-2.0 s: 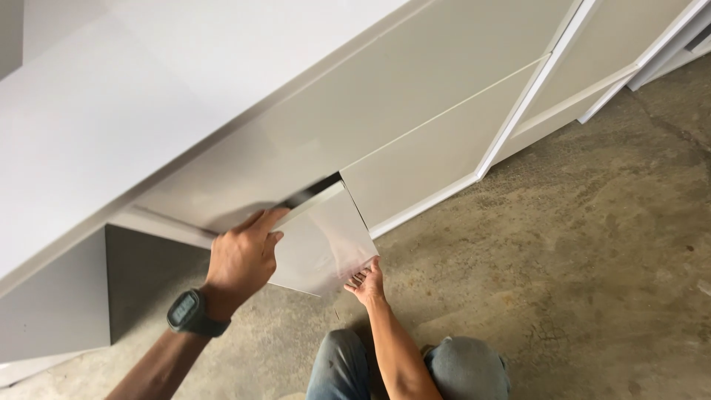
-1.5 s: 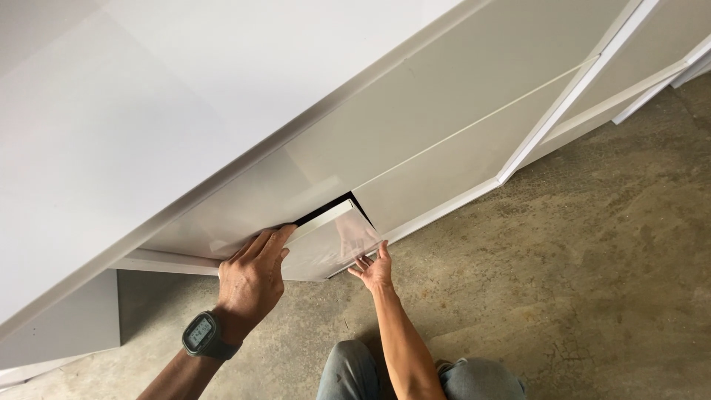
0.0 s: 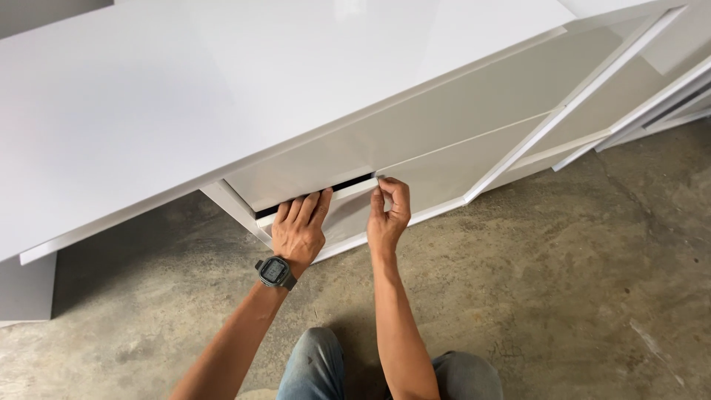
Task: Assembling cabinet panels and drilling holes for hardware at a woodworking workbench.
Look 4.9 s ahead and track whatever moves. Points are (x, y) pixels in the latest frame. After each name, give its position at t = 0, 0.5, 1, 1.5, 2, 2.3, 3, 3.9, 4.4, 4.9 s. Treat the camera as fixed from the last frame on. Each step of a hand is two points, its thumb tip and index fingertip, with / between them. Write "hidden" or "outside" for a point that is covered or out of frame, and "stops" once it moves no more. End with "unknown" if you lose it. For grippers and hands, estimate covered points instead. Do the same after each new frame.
white rectangular cabinet panel: (342, 220) (340, 216) (325, 208) (326, 210) (350, 209) (354, 210) (547, 253) hidden hidden hidden
left hand: (309, 216)/(329, 190) (306, 202)/(313, 198) (261, 209)/(289, 193) (282, 204)/(296, 192) (307, 209)/(324, 193) (317, 205)/(339, 189) (510, 261)/(487, 246) unknown
right hand: (374, 189)/(372, 187) (365, 215)/(380, 198) (356, 222)/(370, 198) (355, 221)/(366, 199) (380, 217)/(388, 196) (381, 190)/(385, 180) (585, 263)/(591, 216) unknown

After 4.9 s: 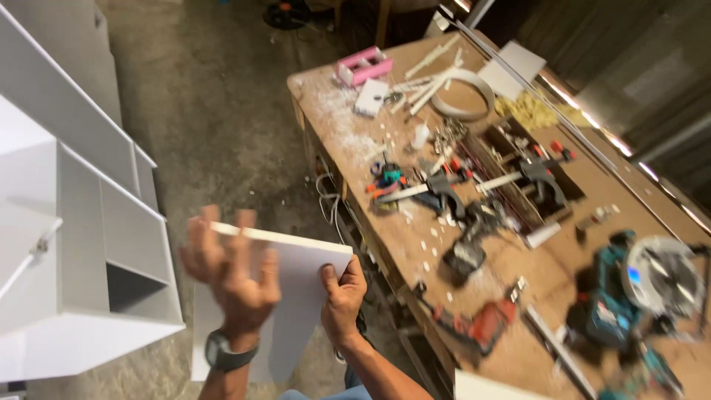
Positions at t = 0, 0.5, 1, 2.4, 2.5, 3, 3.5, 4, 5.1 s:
white rectangular cabinet panel: (278, 300) (284, 157) (258, 101) (325, 87) (324, 90) (319, 76) (320, 81) (321, 81) (329, 84)
teal and black tape measure: (389, 174) (389, 174) (389, 174) (389, 174) (389, 174) (389, 174) (389, 174) (398, 165) (425, 162)
left hand: (278, 249)/(259, 215) (222, 205)/(211, 224) (236, 119)/(222, 131) (312, 122)/(309, 119) (310, 124)/(308, 121) (306, 122)/(303, 121) (300, 128)/(294, 133) (292, 116)/(294, 124) (318, 151)/(313, 148)
right hand: (327, 262)/(330, 257) (334, 141)/(335, 141) (325, 118)/(333, 115) (351, 152)/(351, 150) (350, 155)/(350, 153) (337, 132)/(340, 131) (354, 146)/(359, 149) (378, 150)/(387, 145) (414, 162)/(438, 150)

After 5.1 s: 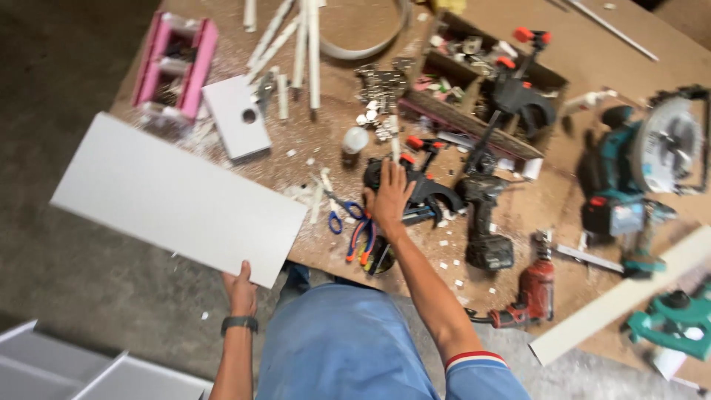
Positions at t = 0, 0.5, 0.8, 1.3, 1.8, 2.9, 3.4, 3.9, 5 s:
white rectangular cabinet panel: (180, 200) (206, 205) (224, 201) (210, 192) (203, 190) (213, 178) (217, 183) stops
small white drilling jig with round hole: (237, 117) (237, 117) (237, 117) (237, 117) (237, 117) (130, 175) (132, 183) (131, 184) (146, 179)
left hand: (247, 262)/(232, 253) (253, 252)/(243, 241) (256, 247)/(247, 239) (259, 243)/(255, 238) (266, 236)/(260, 234) (145, 201)/(136, 200) (92, 186)/(87, 177) (101, 181)/(92, 178) (112, 175)/(111, 175)
right hand: (367, 189)/(388, 159) (501, 246)/(528, 239) (551, 277)/(582, 279) (494, 223)/(519, 208) (296, 181)/(308, 152) (150, 196)/(125, 181) (151, 212)/(144, 164) (135, 219)/(124, 172) (148, 212)/(130, 174)

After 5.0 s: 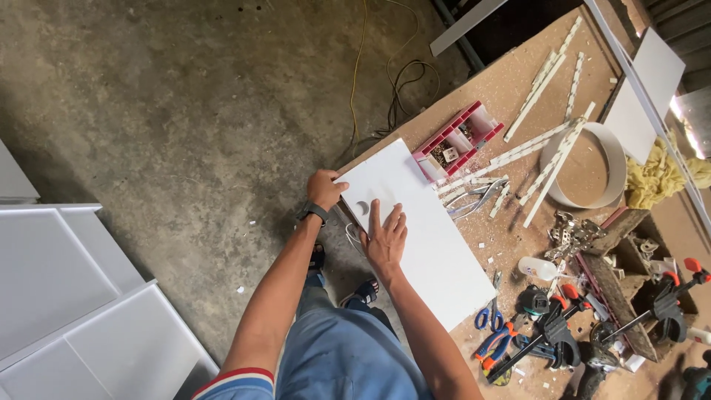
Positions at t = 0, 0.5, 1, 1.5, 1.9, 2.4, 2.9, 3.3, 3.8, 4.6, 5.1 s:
small white drilling jig with round hole: (367, 201) (361, 196) (348, 187) (339, 185) (355, 189) (362, 195) (367, 198) stops
black bar clamp with orange pads: (554, 330) (554, 330) (554, 330) (552, 326) (565, 331) (437, 328) (380, 270) (381, 266) (400, 292) (401, 272) (382, 257)
left hand: (347, 184)/(341, 180) (339, 183)/(331, 176) (345, 213)/(319, 205) (349, 214)/(342, 208) (366, 218)/(359, 215) (374, 225)/(366, 224) (373, 226)/(366, 228) (375, 224)/(373, 232) (337, 243)/(347, 249) (349, 228)/(358, 236) (359, 228)/(375, 236)
right hand: (362, 231)/(377, 201) (358, 243)/(386, 208) outside (541, 340)/(575, 322) (564, 350)/(587, 319) (440, 363)/(422, 336) (370, 298)/(369, 276) (367, 291)/(364, 278) (390, 326)/(384, 305) (381, 279)/(379, 284) (367, 269)/(368, 266)

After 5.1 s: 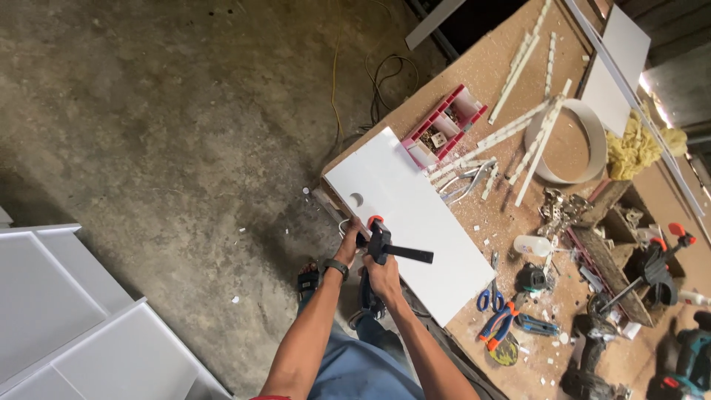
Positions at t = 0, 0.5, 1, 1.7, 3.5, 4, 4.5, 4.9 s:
small white drilling jig with round hole: (359, 193) (360, 191) (361, 191) (361, 191) (342, 186) (345, 182) (356, 188) (355, 183)
red corded drill: hidden hidden hidden hidden hidden hidden (567, 323) (408, 201)
left hand: (354, 217)/(370, 225) (366, 207)/(371, 216) (367, 205)/(370, 211) (366, 208)/(367, 208) (331, 216)/(337, 223) (328, 187)/(322, 187) (335, 180)/(326, 168) (336, 177)/(322, 161)
right hand: (367, 256)/(368, 253) (367, 257)/(373, 242) (356, 274)/(361, 261) (353, 274)/(366, 281) (605, 362)/(601, 346) unknown

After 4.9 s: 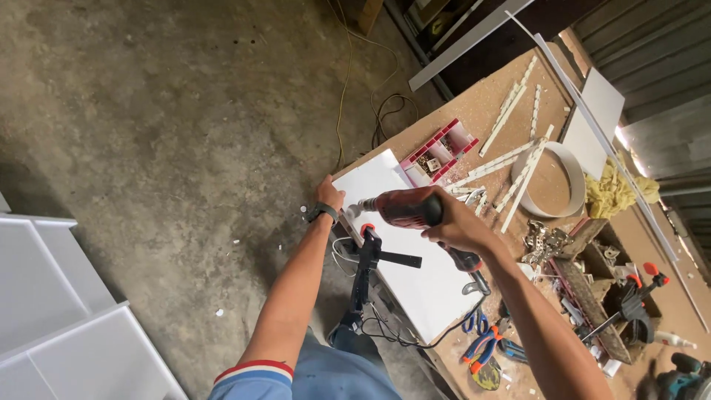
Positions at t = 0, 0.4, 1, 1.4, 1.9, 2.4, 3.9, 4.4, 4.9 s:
red corded drill: (411, 209) (393, 211) (379, 210) (381, 211) (384, 213) (381, 210) (383, 213) (380, 213) (406, 206)
right hand: (427, 239)/(420, 198) (417, 237)/(400, 194) (402, 228)/(386, 197) (404, 228)/(389, 199) (408, 229)/(389, 198) (402, 228)/(385, 198) (408, 228)/(387, 200) (400, 231)/(383, 200) (432, 228)/(419, 196)

